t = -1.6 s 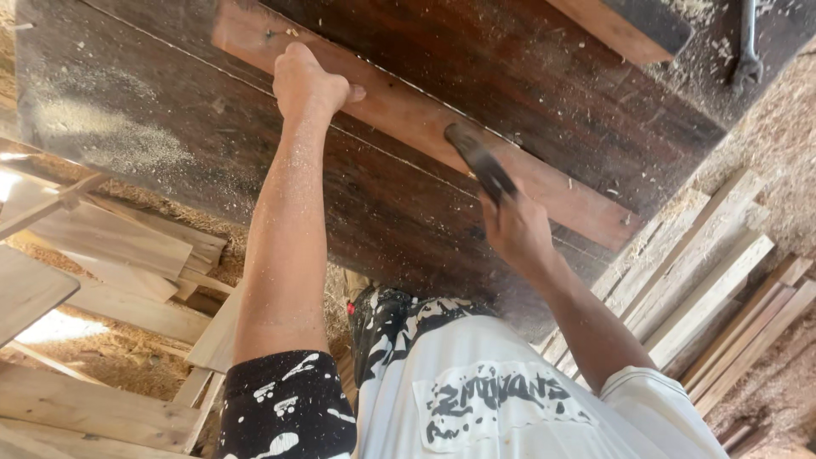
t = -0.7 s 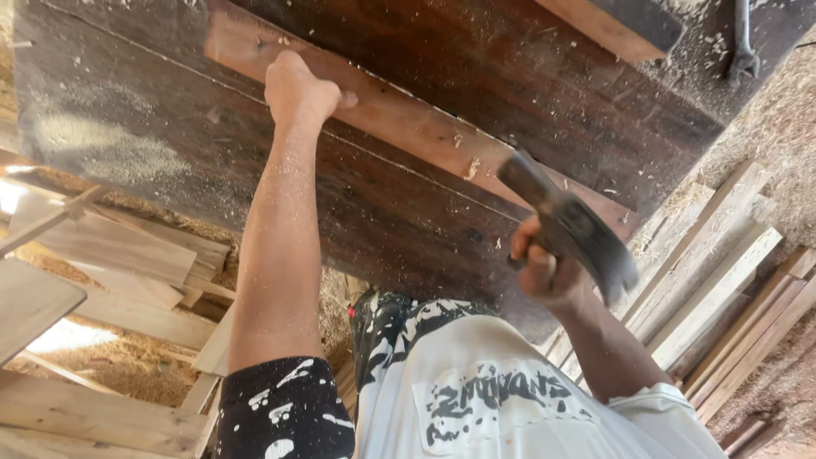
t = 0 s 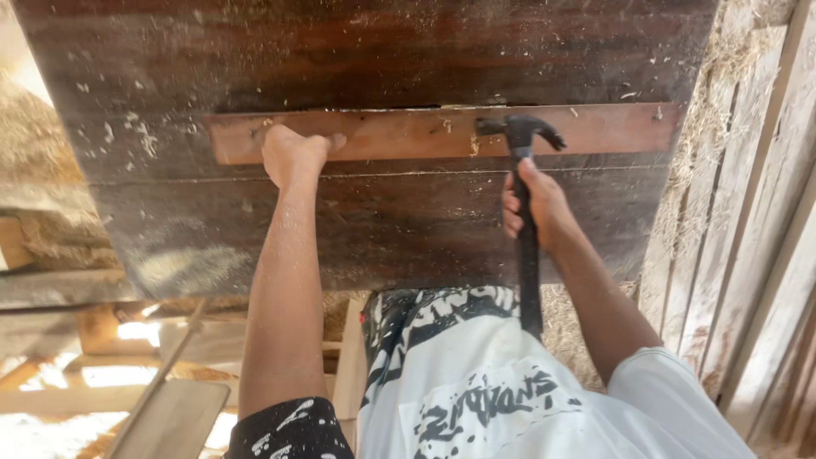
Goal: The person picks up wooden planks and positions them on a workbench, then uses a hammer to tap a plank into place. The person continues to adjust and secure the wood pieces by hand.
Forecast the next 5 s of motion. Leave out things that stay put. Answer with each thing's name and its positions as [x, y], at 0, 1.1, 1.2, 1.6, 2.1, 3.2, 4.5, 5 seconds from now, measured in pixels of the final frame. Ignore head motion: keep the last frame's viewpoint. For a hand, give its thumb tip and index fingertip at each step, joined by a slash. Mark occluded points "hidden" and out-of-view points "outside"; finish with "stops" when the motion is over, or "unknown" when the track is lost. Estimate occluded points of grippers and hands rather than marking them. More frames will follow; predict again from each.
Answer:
black claw hammer: [524, 191] [511, 174] [522, 195] [536, 189] [493, 169] [504, 241] [523, 261] [538, 264]
left hand: [340, 137]/[307, 145] [347, 137]/[317, 145] [346, 137]/[316, 146] [345, 135]/[316, 149] [348, 138]/[313, 146] [336, 148]/[298, 157] [219, 152]/[205, 143] [229, 140]/[227, 131]
right hand: [528, 159]/[511, 184] [498, 199]/[502, 191] [494, 198]/[502, 187] [514, 213]/[510, 217] [477, 191]/[489, 179] [503, 255]/[514, 248] [513, 270]/[520, 264] [521, 261]/[532, 260]

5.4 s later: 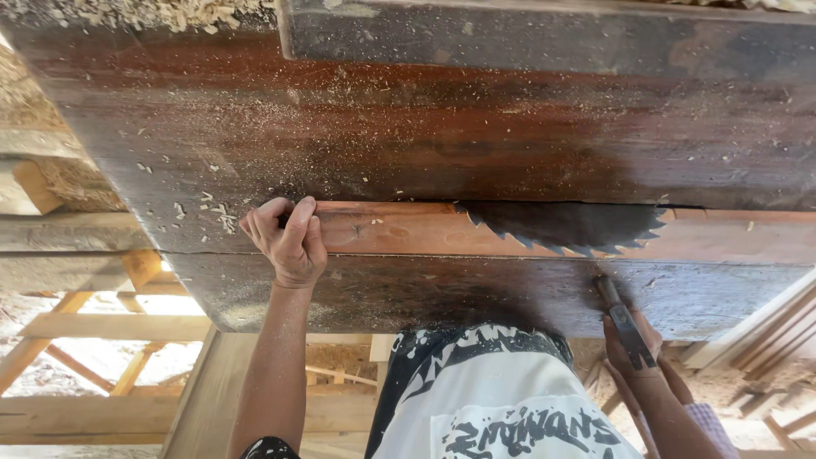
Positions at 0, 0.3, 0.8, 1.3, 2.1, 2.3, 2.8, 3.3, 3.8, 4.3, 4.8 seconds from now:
black claw hammer: [626, 329] [628, 332] [587, 284] [490, 282] [470, 292] [469, 290] [466, 277] [429, 223] [416, 215] [428, 228] [479, 261]
left hand: [316, 214]/[315, 202] [318, 214]/[317, 201] [320, 184]/[319, 176] [345, 216]/[320, 170] [355, 226]/[317, 167] [359, 231]/[314, 171] [361, 229]/[314, 170] [361, 234]/[308, 169] [358, 240]/[300, 182] [358, 241]/[300, 188] [360, 236]/[301, 174]
right hand: [604, 316]/[616, 303] [605, 317]/[619, 304] [566, 294]/[569, 291] [489, 296]/[501, 282] [471, 303]/[486, 288] [470, 304]/[485, 289] [466, 294]/[474, 276] [430, 249]/[431, 231] [421, 243]/[424, 225] [421, 257]/[421, 247] [427, 261]/[427, 248]

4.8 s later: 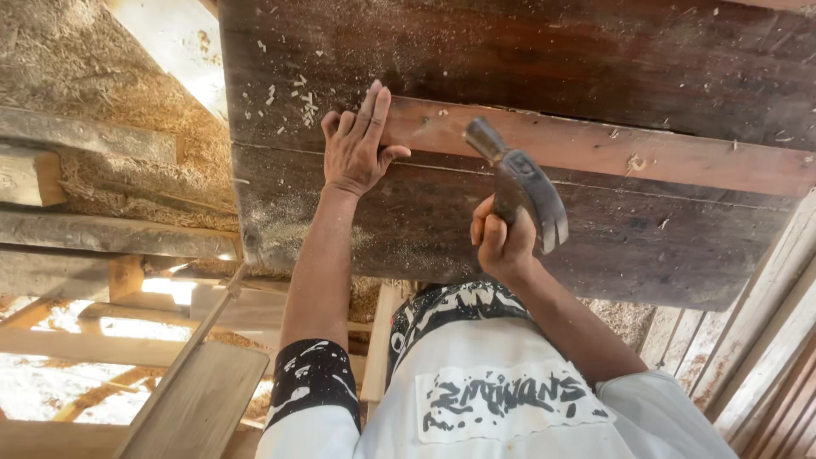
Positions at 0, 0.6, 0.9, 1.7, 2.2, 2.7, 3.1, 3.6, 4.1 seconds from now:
black claw hammer: [516, 191] [457, 147] [454, 141] [529, 270] [653, 365] [720, 343] [765, 328] outside outside
left hand: [423, 142]/[393, 68] [422, 144]/[393, 69] [423, 145]/[395, 67] [429, 137]/[404, 76] [593, 252]/[604, 211] [635, 203]/[625, 170] [624, 204]/[614, 175] [692, 226]/[649, 219] [720, 208]/[676, 240]
right hand: [470, 190]/[468, 187] [459, 176]/[466, 159] [458, 171]/[471, 158] [518, 273]/[533, 272] [628, 356]/[631, 364] [658, 355]/[651, 359] [722, 320]/[714, 324] outside outside

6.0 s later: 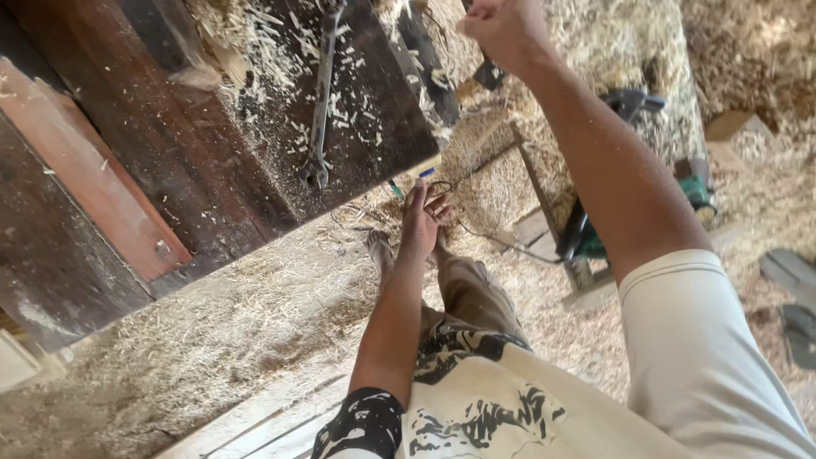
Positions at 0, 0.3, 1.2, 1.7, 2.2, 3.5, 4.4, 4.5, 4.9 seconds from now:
left hand: [422, 169]/[430, 167] [417, 149]/[425, 151] [422, 166]/[429, 173] [430, 219]/[431, 226] [434, 200]/[426, 195] [429, 167]/[428, 164] [439, 282]/[433, 292] [436, 284]/[431, 292] [400, 310]/[396, 310]
right hand: outside/[426, 8] [394, 24]/[415, 35] [392, 55]/[406, 53] [401, 55]/[413, 51] [414, 49]/[420, 50] [401, 45]/[414, 51] [471, 191]/[459, 197] [458, 245]/[455, 250] [471, 254]/[488, 256]

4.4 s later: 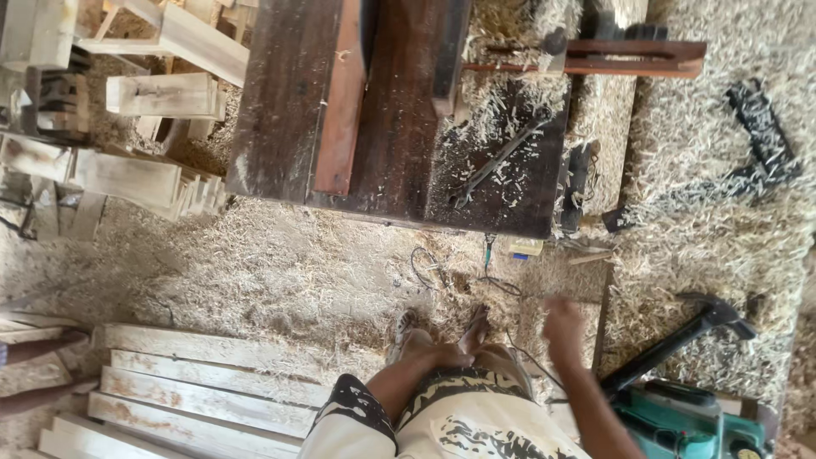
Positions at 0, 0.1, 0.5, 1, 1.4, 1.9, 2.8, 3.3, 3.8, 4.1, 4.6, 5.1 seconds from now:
black claw hammer: [676, 340] [676, 340] [676, 340] [676, 340] [676, 340] [676, 340] [664, 352] [643, 368] [415, 330] [306, 257] [293, 181] [323, 81]
left hand: [472, 352]/[462, 357] [468, 352]/[460, 356] [427, 349]/[424, 349] [364, 353]/[371, 346] [319, 364]/[326, 381] [312, 352]/[318, 349] [313, 354]/[318, 342] [304, 340]/[311, 332] [223, 270]/[223, 277] [200, 206]/[201, 215] [238, 98]/[249, 91] [354, 28]/[379, 3]
right hand: [551, 295]/[539, 294] [511, 330]/[506, 333] [518, 343]/[529, 355] [402, 331]/[420, 337] [334, 331]/[351, 335] [436, 301]/[443, 308] [643, 342]/[676, 355] [646, 345]/[649, 354] [435, 321]/[439, 319] [333, 257]/[337, 243] [305, 191]/[310, 195] [330, 108]/[341, 111]

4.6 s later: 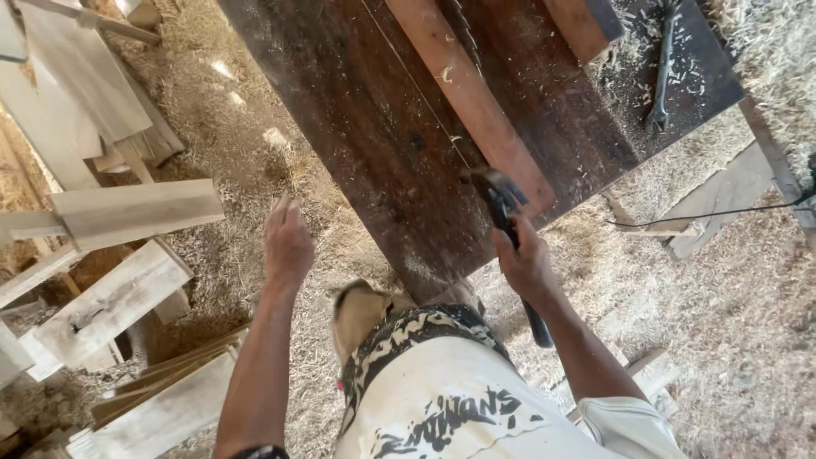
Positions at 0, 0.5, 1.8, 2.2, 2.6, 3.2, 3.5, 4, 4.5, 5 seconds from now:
black claw hammer: [513, 229] [474, 101] [426, 163] [424, 192] [422, 194] [410, 184] [338, 294] [233, 453] outside outside
left hand: [299, 220]/[299, 204] [393, 51]/[406, 6] [398, 56]/[419, 21] [366, 95]/[363, 55] [386, 173]/[372, 133] [300, 342]/[309, 349] [311, 456]/[308, 445] outside outside outside
right hand: [499, 234]/[504, 235] [470, 137]/[482, 132] [431, 189]/[450, 191] [433, 221]/[456, 211] [428, 206]/[453, 201] [406, 188]/[432, 184] [335, 259]/[356, 258] [258, 437]/[265, 419] outside outside

